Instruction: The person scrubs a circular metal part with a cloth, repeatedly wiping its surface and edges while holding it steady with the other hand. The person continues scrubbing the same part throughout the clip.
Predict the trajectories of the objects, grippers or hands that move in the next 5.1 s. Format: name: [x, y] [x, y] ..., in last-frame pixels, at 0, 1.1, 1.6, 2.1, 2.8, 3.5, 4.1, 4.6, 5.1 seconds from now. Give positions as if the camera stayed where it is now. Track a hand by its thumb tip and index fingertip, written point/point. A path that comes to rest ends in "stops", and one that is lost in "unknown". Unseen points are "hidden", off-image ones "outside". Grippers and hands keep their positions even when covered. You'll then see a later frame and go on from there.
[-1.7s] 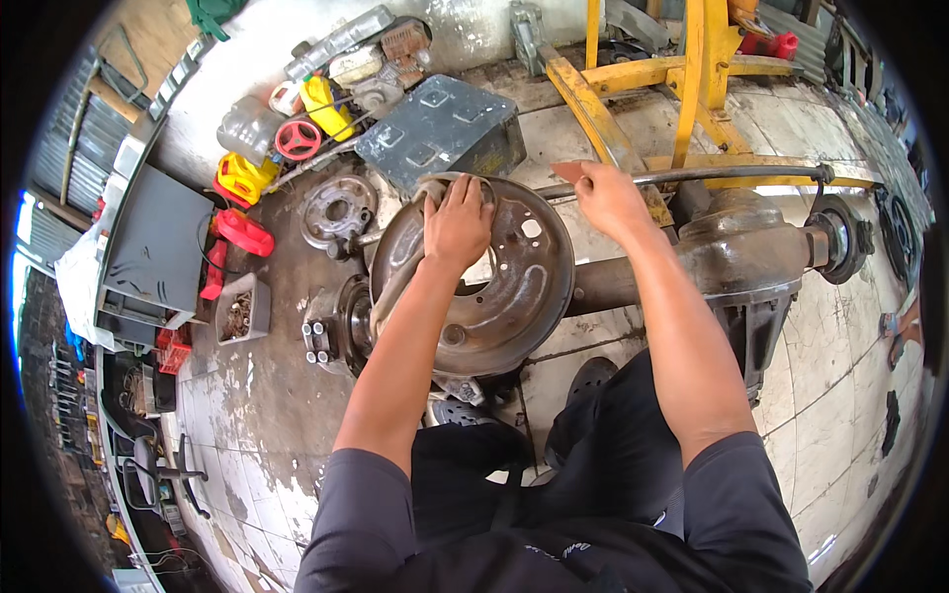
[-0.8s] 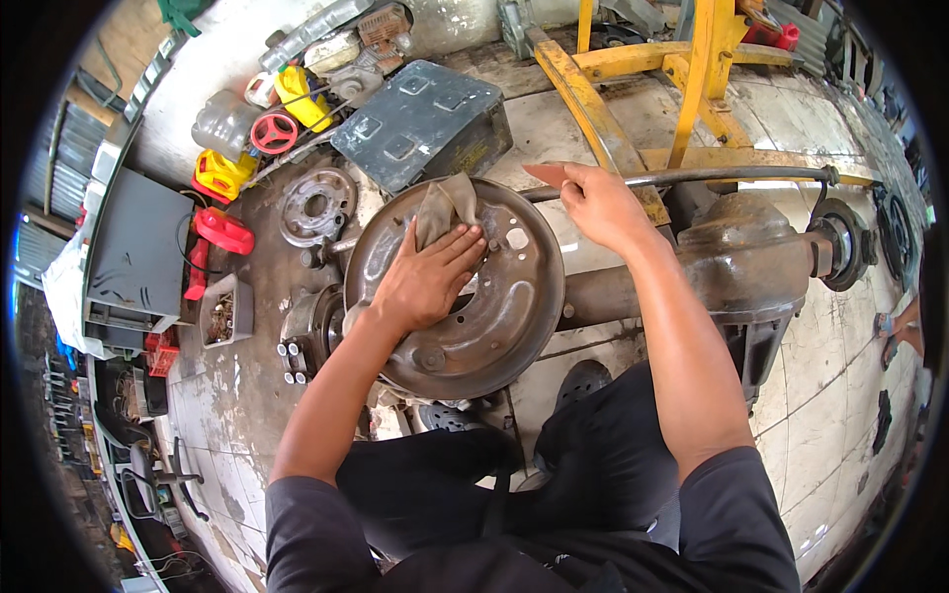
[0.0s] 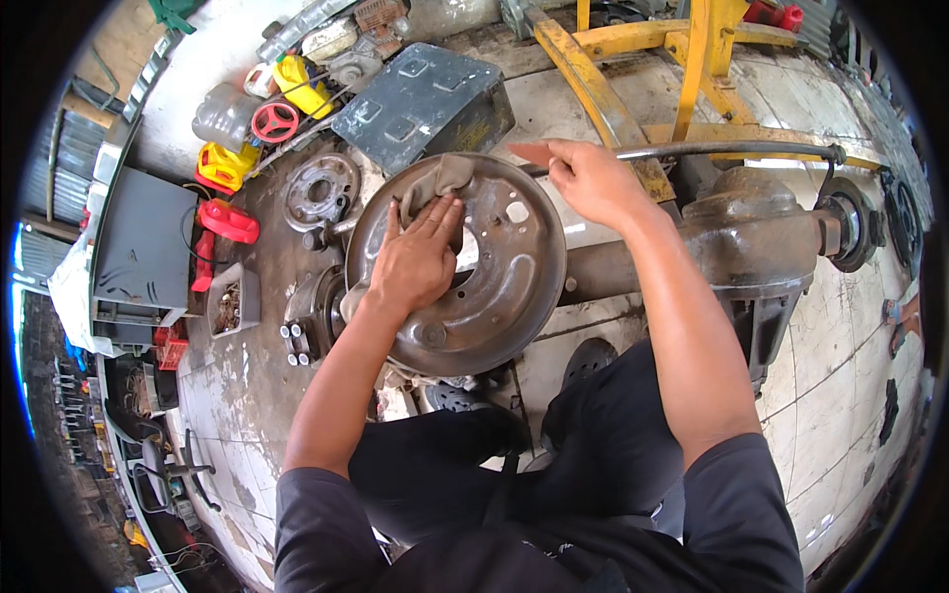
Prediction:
dirty beige cloth: [426, 191] [394, 263] [424, 267] [410, 277] [401, 288] [406, 277] [416, 261] [426, 262] [370, 279]
reddish-brown sandpaper piece: [532, 153] [527, 145] [540, 145] [532, 143] [531, 149] [527, 146] [529, 140] [513, 147] [521, 147]
left hand: [443, 251]/[453, 201] [378, 176]/[383, 162] [459, 183]/[455, 168] [455, 186]/[444, 173] [450, 194]/[442, 182] [452, 190]/[446, 176] [444, 172]/[443, 170] [450, 173]/[442, 167] [450, 165]/[441, 168]
right hand: [556, 166]/[536, 148] [549, 158]/[531, 142] [567, 158]/[553, 140] [562, 157]/[545, 139] [559, 162]/[546, 141] [555, 159]/[541, 141] [554, 153]/[545, 135] [541, 159]/[530, 141] [542, 157]/[538, 141]

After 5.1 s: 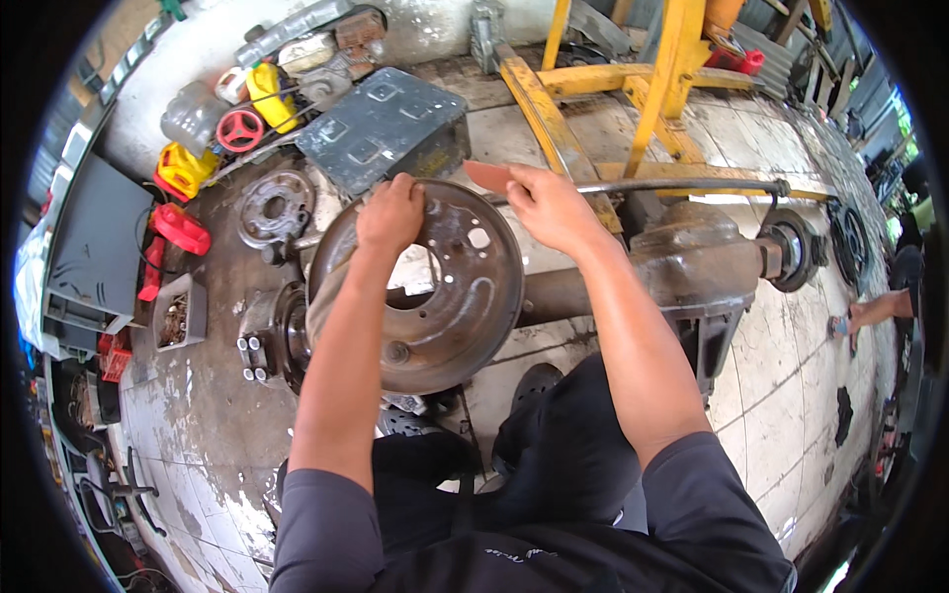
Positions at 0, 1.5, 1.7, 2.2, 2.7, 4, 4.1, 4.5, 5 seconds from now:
dirty beige cloth: [328, 296] [338, 291] [341, 286] [402, 215] [346, 283] [337, 363] [337, 365] [344, 367] [347, 370]
reddish-brown sandpaper piece: [488, 175] [481, 172] [497, 172] [498, 174] [501, 173] [427, 214] [426, 217] [416, 224] [381, 235]
left hand: [415, 188]/[404, 190] [435, 259]/[433, 232] [425, 269]/[427, 237] [421, 266]/[451, 222] [418, 275]/[449, 227] [313, 275]/[308, 239] [317, 277]/[311, 242] [323, 278]/[315, 241] [325, 274]/[320, 242]
right hand: [508, 186]/[504, 170] [508, 183]/[498, 169] [522, 182]/[511, 165] [522, 181]/[517, 166] [522, 181]/[516, 167] [420, 271]/[407, 231] [416, 278]/[410, 233] [378, 290]/[403, 224] [362, 298]/[382, 232]

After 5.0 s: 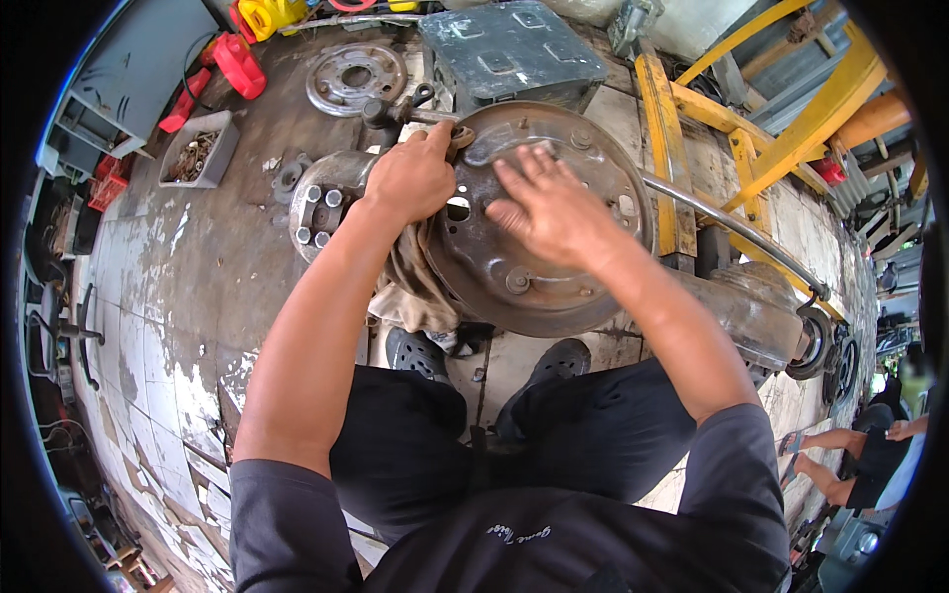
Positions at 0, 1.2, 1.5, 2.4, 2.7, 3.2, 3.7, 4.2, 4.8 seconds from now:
reddish-brown sandpaper piece: [532, 151] [554, 130] [511, 154] [521, 144] [546, 134] [532, 142] [518, 151] [521, 146] [539, 147]
right hand: [492, 205]/[520, 148] [494, 199]/[512, 146] [483, 212]/[499, 154] [485, 213]/[500, 156] [494, 199]/[514, 145] unknown

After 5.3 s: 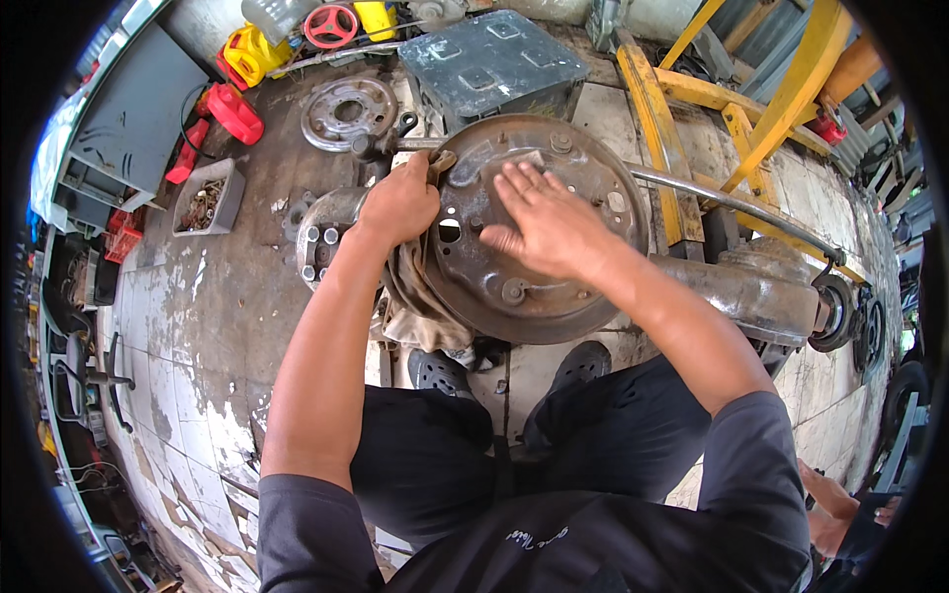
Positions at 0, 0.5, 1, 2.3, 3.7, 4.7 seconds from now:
reddish-brown sandpaper piece: [522, 162] [529, 150] [531, 142] [510, 154] [525, 146] [524, 156]

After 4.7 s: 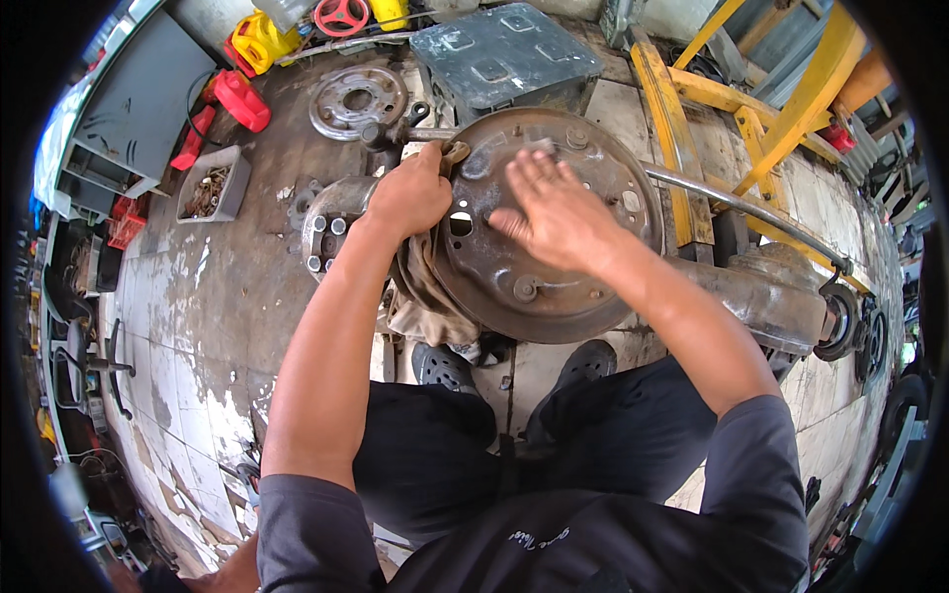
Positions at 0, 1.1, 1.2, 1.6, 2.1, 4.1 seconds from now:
reddish-brown sandpaper piece: [538, 150] [545, 147] [510, 166] [544, 148] [549, 143] [562, 170]
right hand: [493, 218]/[512, 163] [503, 211]/[510, 163] [496, 224]/[501, 177] [503, 208]/[509, 161] [513, 198]/[512, 156] [518, 216]/[541, 170]

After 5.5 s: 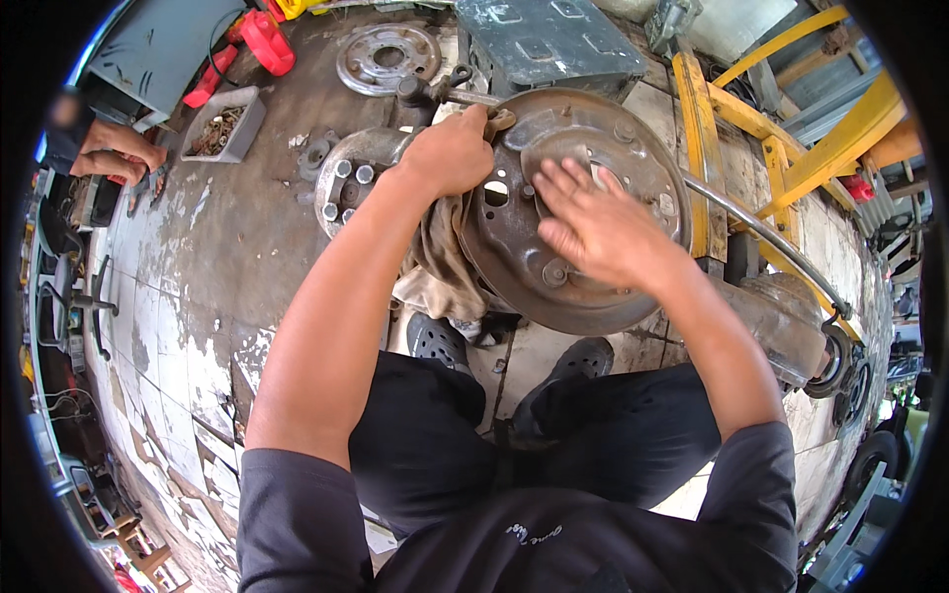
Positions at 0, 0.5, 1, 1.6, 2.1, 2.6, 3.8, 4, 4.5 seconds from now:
dirty beige cloth: [442, 249] [438, 244] [432, 232] stops
reddish-brown sandpaper piece: [555, 160] [587, 134] [555, 128] [499, 144] [505, 146] [483, 167] [485, 180] [489, 175] [488, 223]
left hand: [475, 137]/[473, 121] [447, 133]/[464, 99] [391, 132]/[392, 98] stops
right hand: [543, 220]/[550, 166] [549, 178]/[562, 139] [509, 187]/[517, 137] [487, 199]/[489, 158] [503, 172]/[508, 162] [477, 223]/[487, 159] [470, 278]/[495, 188] [472, 282]/[499, 193] [464, 296]/[486, 209]

